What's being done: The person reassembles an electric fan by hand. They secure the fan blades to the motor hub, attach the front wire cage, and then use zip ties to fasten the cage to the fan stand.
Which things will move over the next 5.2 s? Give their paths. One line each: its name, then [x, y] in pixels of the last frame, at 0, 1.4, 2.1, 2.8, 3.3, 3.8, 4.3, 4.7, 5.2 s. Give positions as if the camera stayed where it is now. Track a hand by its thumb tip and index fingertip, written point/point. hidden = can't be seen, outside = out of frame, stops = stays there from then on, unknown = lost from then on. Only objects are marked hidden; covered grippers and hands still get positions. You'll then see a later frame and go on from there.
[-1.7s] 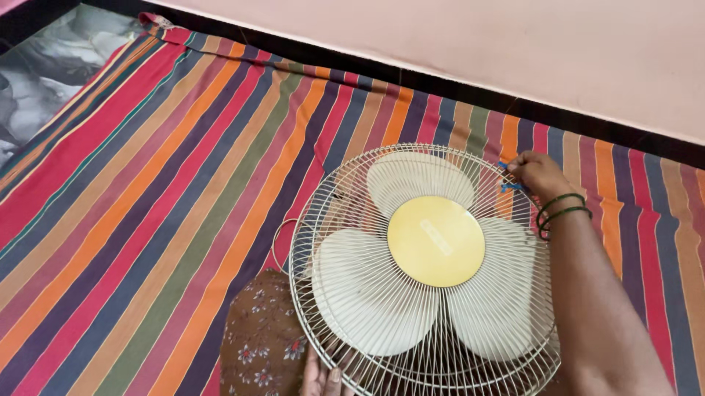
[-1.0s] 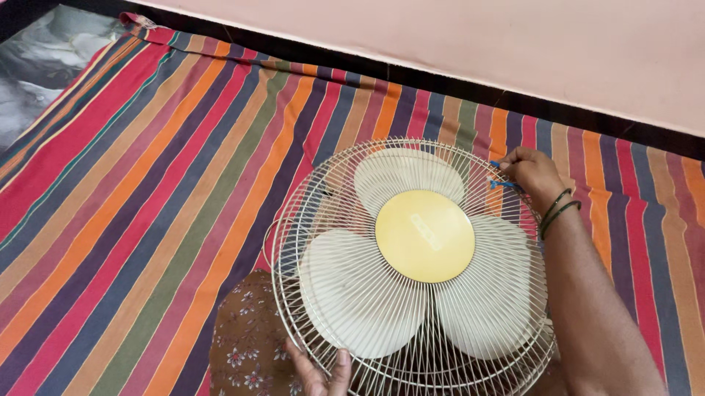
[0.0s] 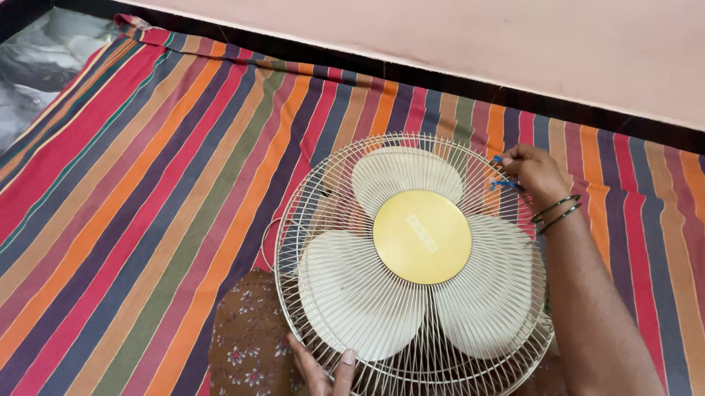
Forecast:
blue zip tie: [508, 180] [511, 180] [517, 193] [417, 380] outside outside stops
left hand: [345, 352]/[291, 340] [329, 363]/[296, 334] [335, 363]/[335, 356] [331, 362]/[335, 357] [332, 368]/[315, 357] outside/[409, 385] [400, 395]/[401, 383] stops
right hand: [504, 161]/[502, 162] [521, 152]/[516, 151] [528, 156]/[522, 156] [419, 385]/[414, 379] outside/[413, 388] outside/[420, 385] outside/[417, 388] outside/[419, 388] outside/[422, 390]

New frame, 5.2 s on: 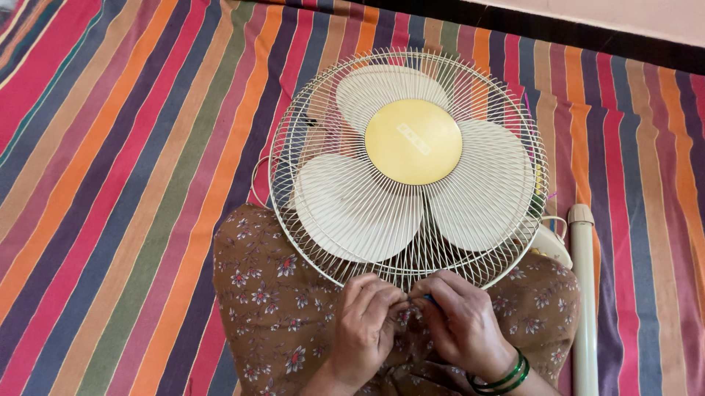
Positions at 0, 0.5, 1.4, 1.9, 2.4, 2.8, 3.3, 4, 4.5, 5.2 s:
blue zip tie: [422, 298] [402, 306] [396, 302] [401, 300] [399, 300] [398, 299] [395, 299] [402, 305] [416, 313] [434, 329]
left hand: [401, 301]/[400, 291] [383, 315]/[384, 299] [379, 314]/[383, 295] [382, 313]/[387, 297] [386, 316]/[389, 297] [383, 315]/[389, 297] [397, 322]/[396, 309] [395, 317]/[389, 312] [426, 333]/[419, 285] [404, 300]/[410, 298]
right hand: [424, 299]/[419, 291] [427, 328]/[413, 302] [417, 335]/[403, 306] [430, 325]/[413, 293] [415, 333]/[406, 307] [418, 333]/[408, 306] [416, 335]/[402, 303] [415, 311]/[413, 302] [427, 310]/[427, 304] [425, 305]/[420, 300]

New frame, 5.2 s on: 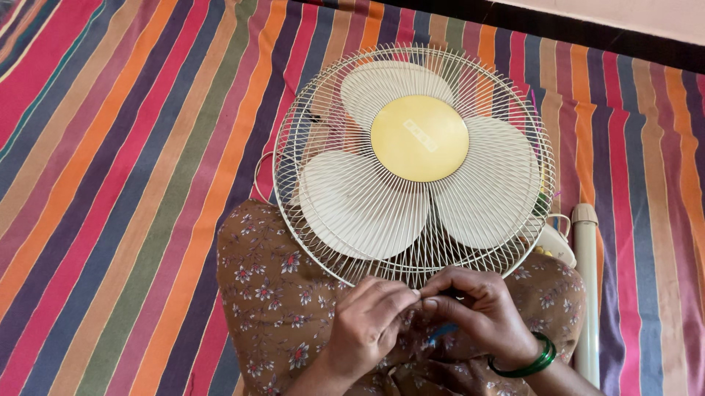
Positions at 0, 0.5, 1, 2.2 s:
blue zip tie: [438, 327] [436, 302] [423, 301] [430, 319]

